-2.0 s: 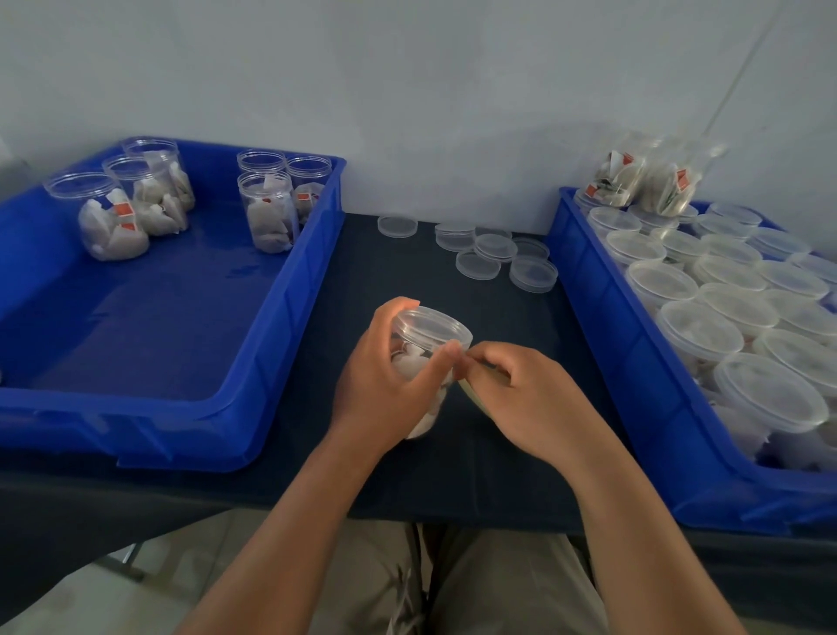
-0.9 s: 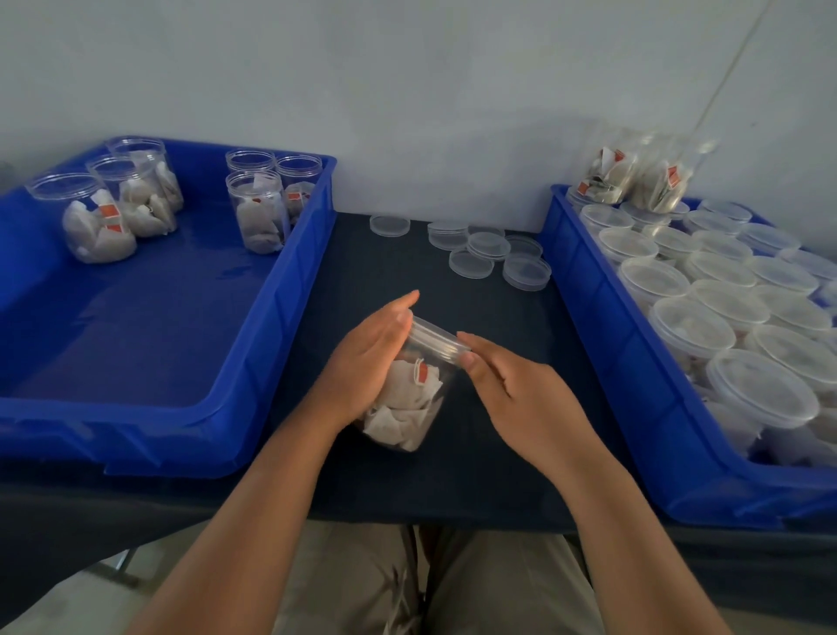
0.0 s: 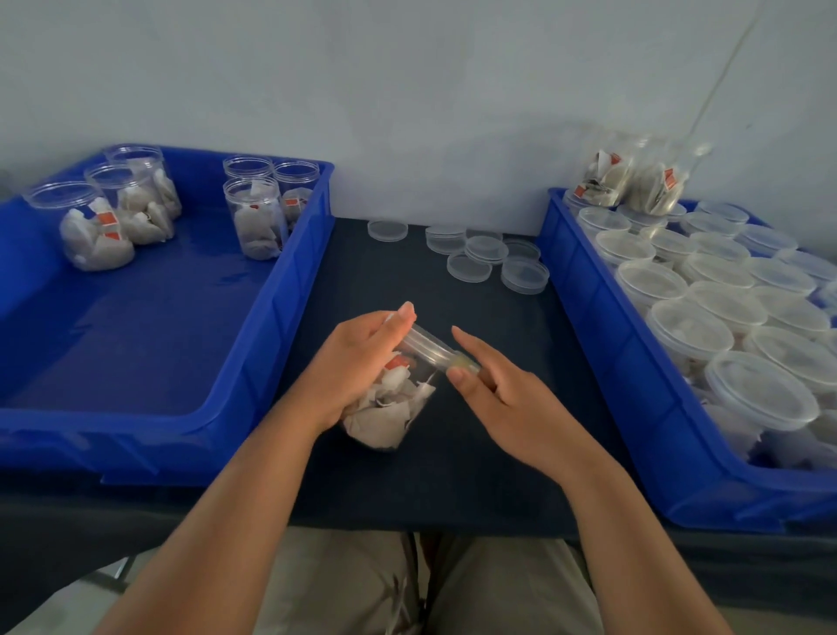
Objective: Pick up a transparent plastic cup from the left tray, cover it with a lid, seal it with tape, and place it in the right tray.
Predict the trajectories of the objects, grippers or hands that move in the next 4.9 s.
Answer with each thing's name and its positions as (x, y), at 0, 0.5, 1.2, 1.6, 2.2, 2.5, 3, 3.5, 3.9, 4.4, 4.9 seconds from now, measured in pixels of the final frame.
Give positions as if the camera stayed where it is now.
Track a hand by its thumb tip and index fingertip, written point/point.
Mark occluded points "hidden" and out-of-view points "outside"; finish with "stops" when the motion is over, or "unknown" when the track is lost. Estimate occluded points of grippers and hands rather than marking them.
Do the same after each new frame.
clear lidded cup of tea bags: (399, 389) (411, 370) (397, 388) (413, 368) (396, 389) (398, 393) (416, 356) (403, 385) (406, 388) (422, 355) (407, 377)
left hand: (412, 304)/(422, 335) (423, 335)/(393, 301) (418, 313)/(435, 357) (447, 334)/(412, 295) (416, 308)/(417, 307) (413, 306)/(432, 344) (455, 344)/(404, 302) (425, 309)/(424, 334) (406, 316)/(413, 329) (478, 357)/(413, 296) (427, 326)/(416, 304)
right hand: (455, 369)/(449, 323) (441, 370)/(440, 326) (456, 368)/(443, 331) (452, 371)/(443, 337) (447, 368)/(439, 331) (452, 370)/(436, 331) (451, 366)/(447, 345) (470, 375)/(458, 333) stops

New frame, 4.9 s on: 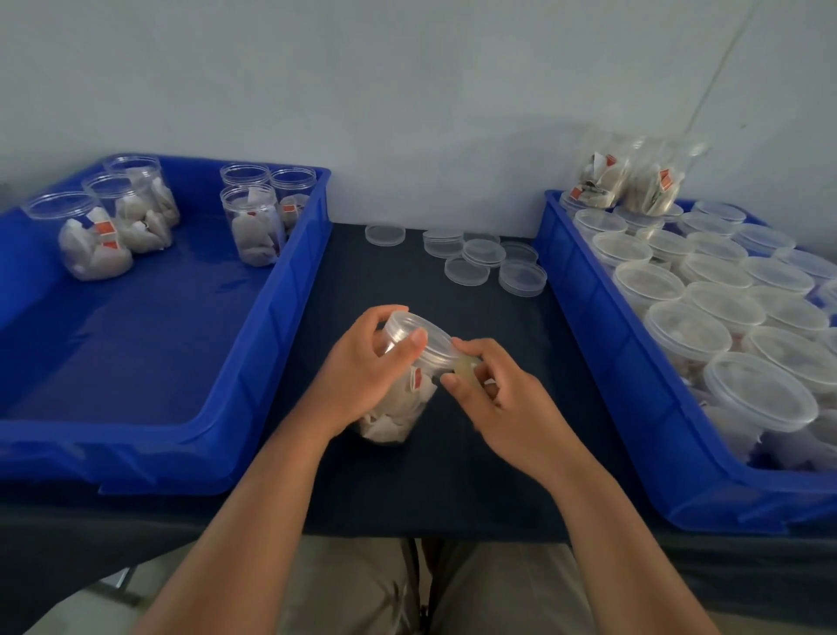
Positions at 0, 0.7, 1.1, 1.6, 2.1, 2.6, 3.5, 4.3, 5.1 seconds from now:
clear lidded cup of tea bags: (404, 382) (405, 370) (407, 374) (422, 373) (426, 362) (365, 352) (387, 372) (438, 330) (634, 178)
roll of tape: (468, 371) (456, 370) (482, 376) (517, 385) (536, 419) (512, 390) (492, 399) stops
left hand: (423, 331)/(413, 309) (443, 326)/(418, 307) (454, 355)/(425, 311) (481, 363)/(439, 311) (470, 342)/(419, 295) (401, 316)/(356, 284) (365, 307)/(379, 308) (415, 268)/(430, 241) (659, 314)/(637, 301)
right hand: (448, 377)/(449, 342) (446, 377)/(459, 373) (451, 373)/(444, 391) (474, 405)/(499, 438) (477, 441)/(511, 483) (461, 411)/(450, 388) (419, 329)/(405, 301) (408, 346)/(462, 257) (604, 179)/(685, 140)

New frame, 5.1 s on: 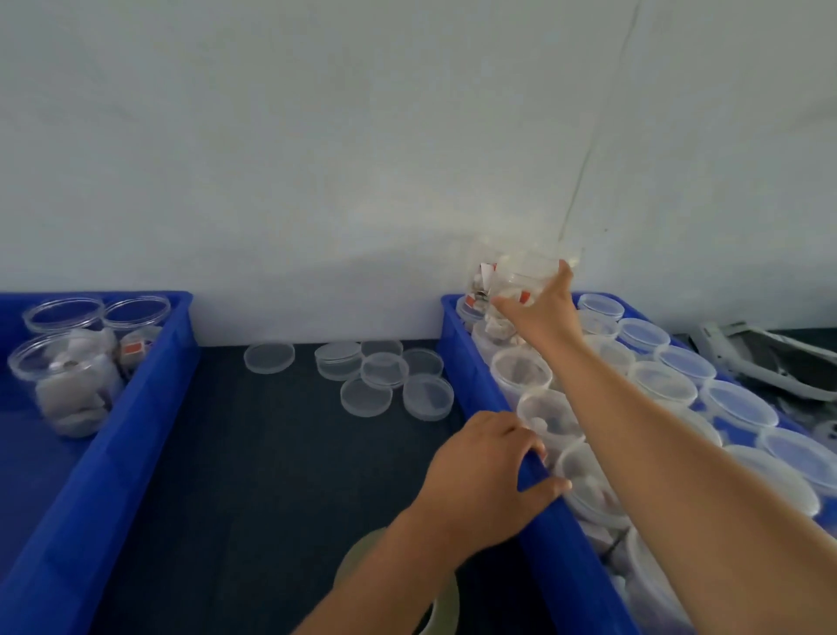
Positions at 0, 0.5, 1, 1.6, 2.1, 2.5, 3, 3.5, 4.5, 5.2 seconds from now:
clear plastic cup of tea bags: (68, 385) (68, 385) (68, 385) (68, 385) (13, 467) outside outside outside (341, 593) (312, 613)
round translucent lid: (365, 397) (365, 397) (365, 397) (365, 397) (365, 397) (365, 397) (365, 397) (365, 397) (348, 443) (281, 497)
clear plastic cup of tea bags: (139, 334) (139, 334) (139, 334) (139, 334) (92, 391) (32, 465) (13, 498) stops
clear plastic cup of tea bags: (65, 321) (65, 321) (65, 321) (65, 321) outside outside outside stops
left hand: (569, 478)/(544, 450) (456, 478)/(455, 458) (117, 562)/(135, 551) unknown
right hand: (493, 298)/(560, 257) (421, 342)/(416, 341) outside unknown

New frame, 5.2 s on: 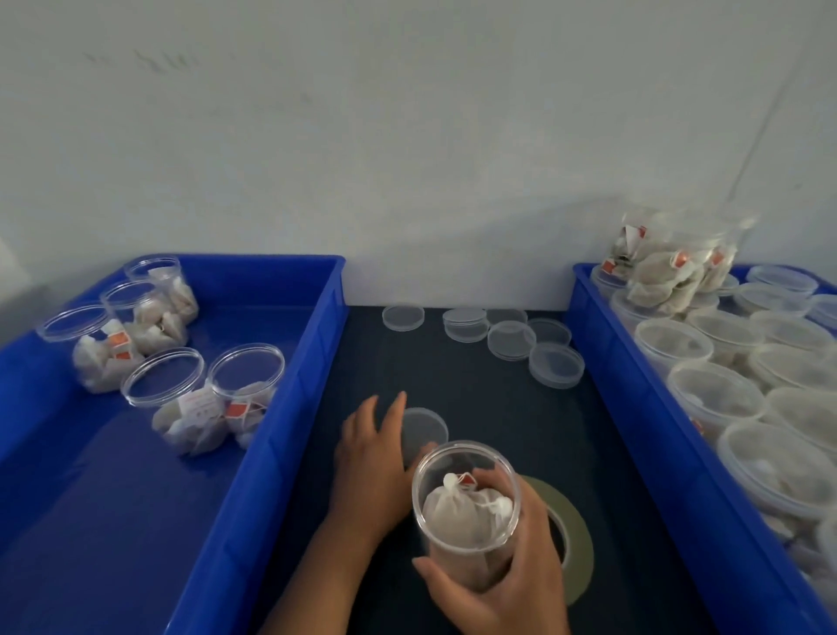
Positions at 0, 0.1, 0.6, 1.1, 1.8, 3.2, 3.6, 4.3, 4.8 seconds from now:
clear plastic cup of tea bags: (467, 516) (467, 517) (443, 540) (460, 530) (442, 575) (446, 577) (449, 554) (430, 561) (414, 569)
round translucent lid: (420, 433) (431, 434) (423, 441) (447, 502) (435, 561) (453, 575) (463, 559) (436, 551) (412, 519)
left hand: (432, 441)/(400, 391) (457, 455)/(428, 394) (439, 446)/(453, 402) (524, 580)/(487, 454) (478, 606)/(457, 458) (494, 599)/(498, 544) (546, 629)/(475, 488) (484, 607)/(453, 490) (475, 561)/(434, 459)
right hand: (406, 598)/(460, 478) (409, 596)/(460, 479) (394, 598)/(453, 475) (392, 570)/(440, 478) (389, 605)/(432, 492) (397, 604)/(425, 509) (396, 571)/(431, 490) (374, 621)/(422, 487) (498, 628)/(531, 592)

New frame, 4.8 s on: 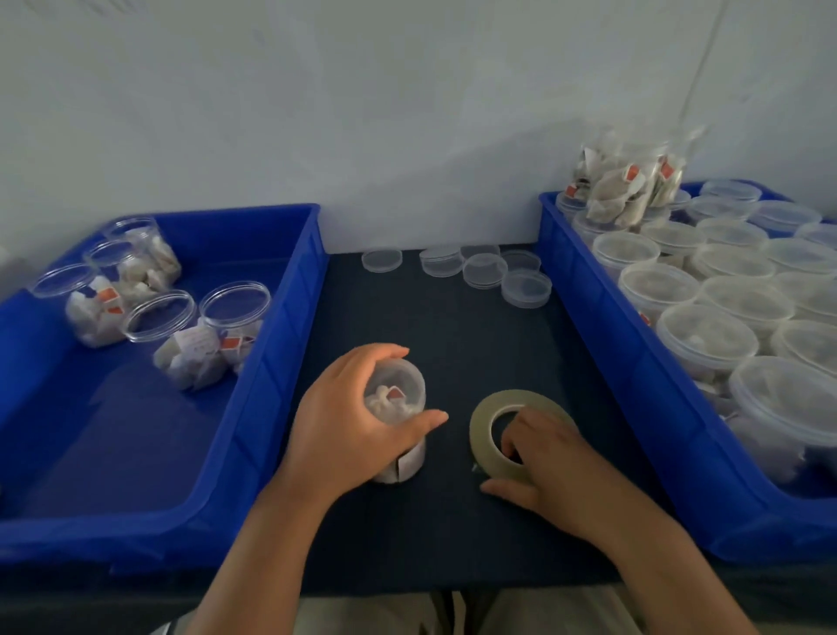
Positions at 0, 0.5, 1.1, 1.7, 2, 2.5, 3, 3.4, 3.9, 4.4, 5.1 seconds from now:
roll of tape: (521, 435) (485, 432) (472, 441) (474, 444) (482, 434) (485, 407) (479, 407) (480, 410) (475, 396) (470, 402) (464, 401)
clear plastic cup of tea bags: (395, 426) (387, 406) (387, 406) (387, 406) (393, 418) (413, 434) (412, 433) (405, 432) (405, 441) (410, 435) (388, 431)
round translucent lid: (391, 389) (385, 388) (385, 388) (385, 388) (388, 382) (413, 378) (413, 378) (408, 375) (419, 383) (414, 380) (400, 374)
left hand: (446, 420)/(409, 351) (473, 452)/(455, 416) (478, 472)/(466, 448) (415, 443)/(426, 444) (424, 416)/(365, 357) (405, 374)/(403, 344) (430, 387)/(406, 353) (408, 381)/(400, 347) (400, 375)/(410, 346) (407, 383)/(384, 343) (376, 352)/(391, 343)
right hand: (475, 486)/(501, 459) (496, 463)/(479, 464) (475, 470)/(455, 412) (474, 477)/(444, 480) (476, 448)/(462, 468) (447, 392)/(447, 422) (438, 393)/(445, 419) (441, 403)/(430, 412) (442, 391)/(435, 393) (429, 395)/(425, 380) (451, 400)/(440, 377)

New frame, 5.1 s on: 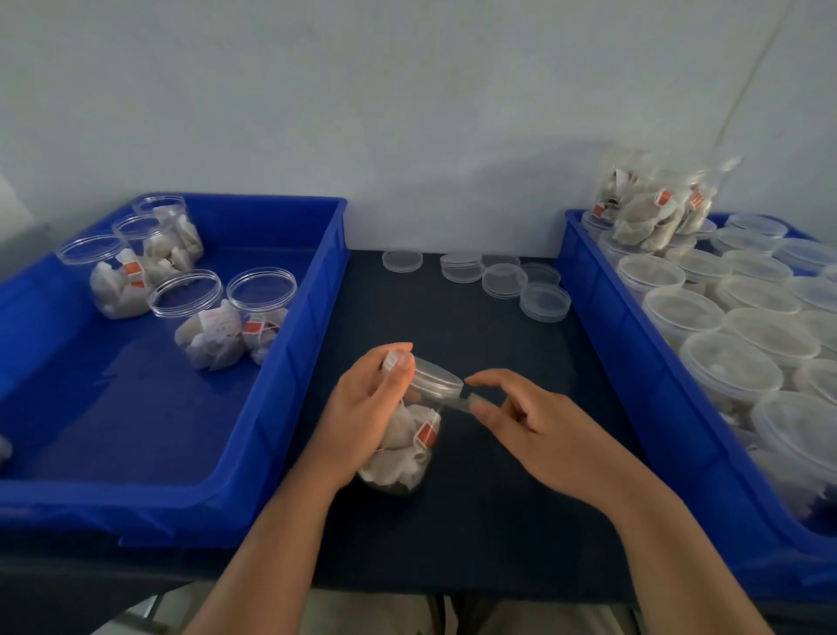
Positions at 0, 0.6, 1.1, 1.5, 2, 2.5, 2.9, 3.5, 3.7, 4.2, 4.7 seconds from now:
clear plastic cup of tea bags: (408, 429) (420, 424) (417, 418) (411, 430) (422, 408) (406, 425) (414, 425) (411, 429) (407, 430) (415, 405) (418, 424)
round translucent lid: (425, 374) (433, 375) (434, 372) (433, 380) (434, 371) (430, 375) (434, 375) (426, 374) (426, 377) (427, 371) (443, 377)
left hand: (405, 350)/(416, 343) (416, 372)/(404, 343) (435, 371)/(423, 348) (406, 357)/(425, 372) (465, 385)/(414, 337) (407, 349)/(425, 351) (405, 354)/(409, 338) (419, 364)/(420, 349) (404, 363)/(416, 375) (460, 384)/(407, 335) (419, 355)/(430, 336)
right hand: (474, 404)/(463, 381) (457, 404)/(457, 364) (479, 420)/(462, 379) (464, 411)/(456, 380) (457, 414)/(459, 380) (482, 407)/(459, 367) (471, 403)/(458, 365) (467, 411)/(457, 360) (458, 407)/(446, 372) (451, 413)/(453, 377) (473, 403)/(465, 370)

